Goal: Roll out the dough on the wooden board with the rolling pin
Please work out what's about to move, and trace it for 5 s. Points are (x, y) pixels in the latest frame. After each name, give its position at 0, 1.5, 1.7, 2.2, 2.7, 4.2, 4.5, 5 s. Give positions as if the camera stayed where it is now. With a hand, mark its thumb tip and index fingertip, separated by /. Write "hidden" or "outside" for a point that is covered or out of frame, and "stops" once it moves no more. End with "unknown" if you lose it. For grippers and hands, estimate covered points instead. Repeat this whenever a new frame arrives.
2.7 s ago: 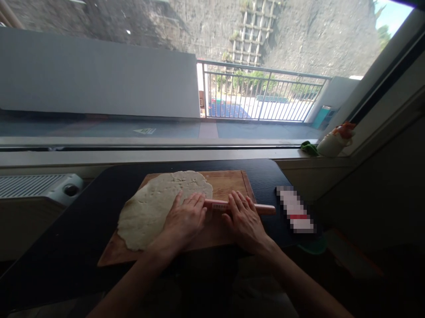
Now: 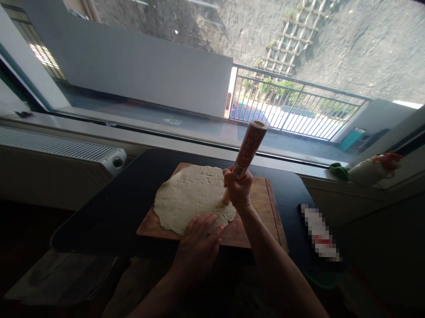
wooden rolling pin: (239, 170) (260, 212) (260, 206) (259, 207) (259, 207) (260, 231) (260, 221) (247, 209)
left hand: (215, 240)/(225, 227) (239, 208)/(239, 192) (240, 197)/(238, 184) (239, 203)/(237, 189) (238, 206)/(236, 190) (234, 237)/(238, 213) (238, 220)/(237, 199) (225, 212)/(229, 202)
right hand: (227, 170)/(232, 175) (252, 213)/(253, 201) (252, 202)/(254, 190) (252, 204)/(255, 191) (252, 204)/(253, 192) (252, 244)/(251, 217) (251, 223)/(253, 204) (253, 214)/(246, 206)

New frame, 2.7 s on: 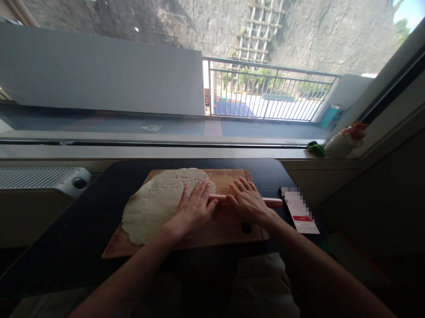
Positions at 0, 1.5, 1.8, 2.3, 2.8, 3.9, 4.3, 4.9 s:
wooden rolling pin: (237, 200) (238, 225) (238, 215) (223, 205) (224, 199) (225, 200) (224, 201) (226, 190)
left hand: (214, 204)/(212, 188) (211, 237)/(215, 211) (216, 218)/(214, 197) (199, 214)/(204, 201) (206, 205)/(201, 189) (206, 203)/(202, 186) (206, 200)/(203, 184) (208, 185)/(203, 174)
right hand: (229, 199)/(231, 186) (229, 240)/(228, 212) (228, 218)/(229, 198) (229, 209)/(222, 202) (220, 198)/(221, 190) (219, 199)/(222, 186) (218, 195)/(222, 183) (218, 181)/(221, 176)

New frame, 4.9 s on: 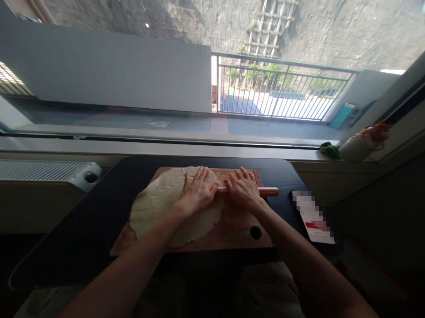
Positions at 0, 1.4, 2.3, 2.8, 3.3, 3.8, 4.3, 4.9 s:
wooden rolling pin: (234, 191) (233, 186) (235, 199) (235, 201) (234, 203) (235, 206) (231, 217) (187, 192)
left hand: (216, 185)/(211, 173) (216, 177)/(213, 167) (214, 202)/(213, 187) (213, 207)/(212, 190) (215, 209)/(212, 191) (216, 218)/(213, 198) (204, 231)/(212, 215) (170, 187)/(172, 181)
right hand: (227, 182)/(230, 176) (226, 175)/(227, 175) (226, 203)/(228, 189) (226, 209)/(229, 191) (227, 212)/(230, 192) (229, 220)/(230, 198) (253, 224)/(243, 210) (203, 185)/(202, 182)

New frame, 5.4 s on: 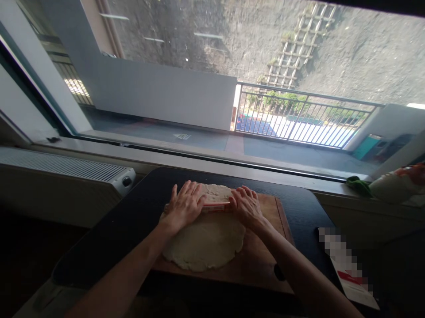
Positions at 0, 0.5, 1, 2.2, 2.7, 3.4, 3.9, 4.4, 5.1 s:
wooden rolling pin: (211, 207) (212, 206) (210, 197) (220, 161) (216, 164) (223, 165) (224, 162) (241, 166) (242, 165)
left hand: (204, 193)/(201, 182) (206, 193)/(203, 182) (195, 177)/(197, 171) (194, 225)/(197, 210) (194, 224)/(197, 209) (195, 225)/(197, 210) (195, 221)/(198, 208) (214, 197)/(220, 191) (218, 203)/(222, 195)
right hand: (231, 194)/(232, 191) (231, 196)/(231, 190) (213, 200)/(212, 196) (210, 165)/(213, 168) (207, 166)/(211, 169) (214, 167)/(217, 171) (216, 167)/(219, 170) (232, 169)/(236, 173) (233, 168)/(237, 173)

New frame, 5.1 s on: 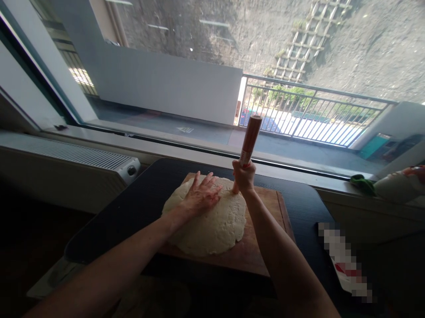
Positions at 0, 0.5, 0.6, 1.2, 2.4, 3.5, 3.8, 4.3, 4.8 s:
wooden rolling pin: (244, 159) (244, 160) (244, 160) (248, 159) (275, 218) (272, 216) (273, 213) (270, 223) (272, 216)
left hand: (220, 196)/(224, 188) (218, 189)/(220, 188) (218, 189)/(220, 188) (221, 191)/(224, 185) (207, 211)/(210, 202) stops
right hand: (235, 162)/(239, 167) (235, 162)/(239, 167) (235, 162)/(239, 166) (239, 161)/(243, 165) (240, 188)/(243, 189) (235, 188)/(238, 186) (236, 189)/(240, 185) (231, 203)/(235, 192) (242, 199)/(243, 202)

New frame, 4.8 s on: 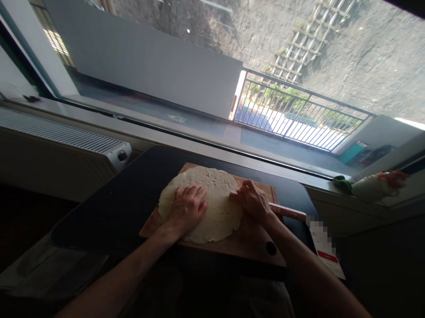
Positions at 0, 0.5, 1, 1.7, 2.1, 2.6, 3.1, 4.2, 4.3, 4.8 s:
wooden rolling pin: (268, 208) (268, 202) (268, 206) (267, 206) (265, 211) (270, 210) (273, 211) (261, 191) (257, 191) (256, 202)
flat sheet of dough: (201, 204) (201, 204) (201, 204) (201, 204) (201, 204) (201, 204) (201, 204) (201, 204) (204, 201) (200, 195)
left hand: (206, 201)/(209, 193) (207, 201)/(209, 192) (207, 201)/(209, 192) (207, 201)/(209, 192) (207, 201)/(209, 192) (206, 201)/(209, 192) (207, 201)/(209, 193) (209, 229)/(215, 226) (212, 227)/(216, 226) (216, 214)/(221, 211)
right hand: (241, 191)/(241, 194) (236, 180)/(235, 173) (234, 184)/(234, 176) (232, 182)/(233, 174) (228, 186)/(228, 177) (239, 184)/(235, 173) (240, 179)/(238, 170) (254, 195)/(254, 192) (248, 192)/(249, 190) (245, 195)/(246, 197)

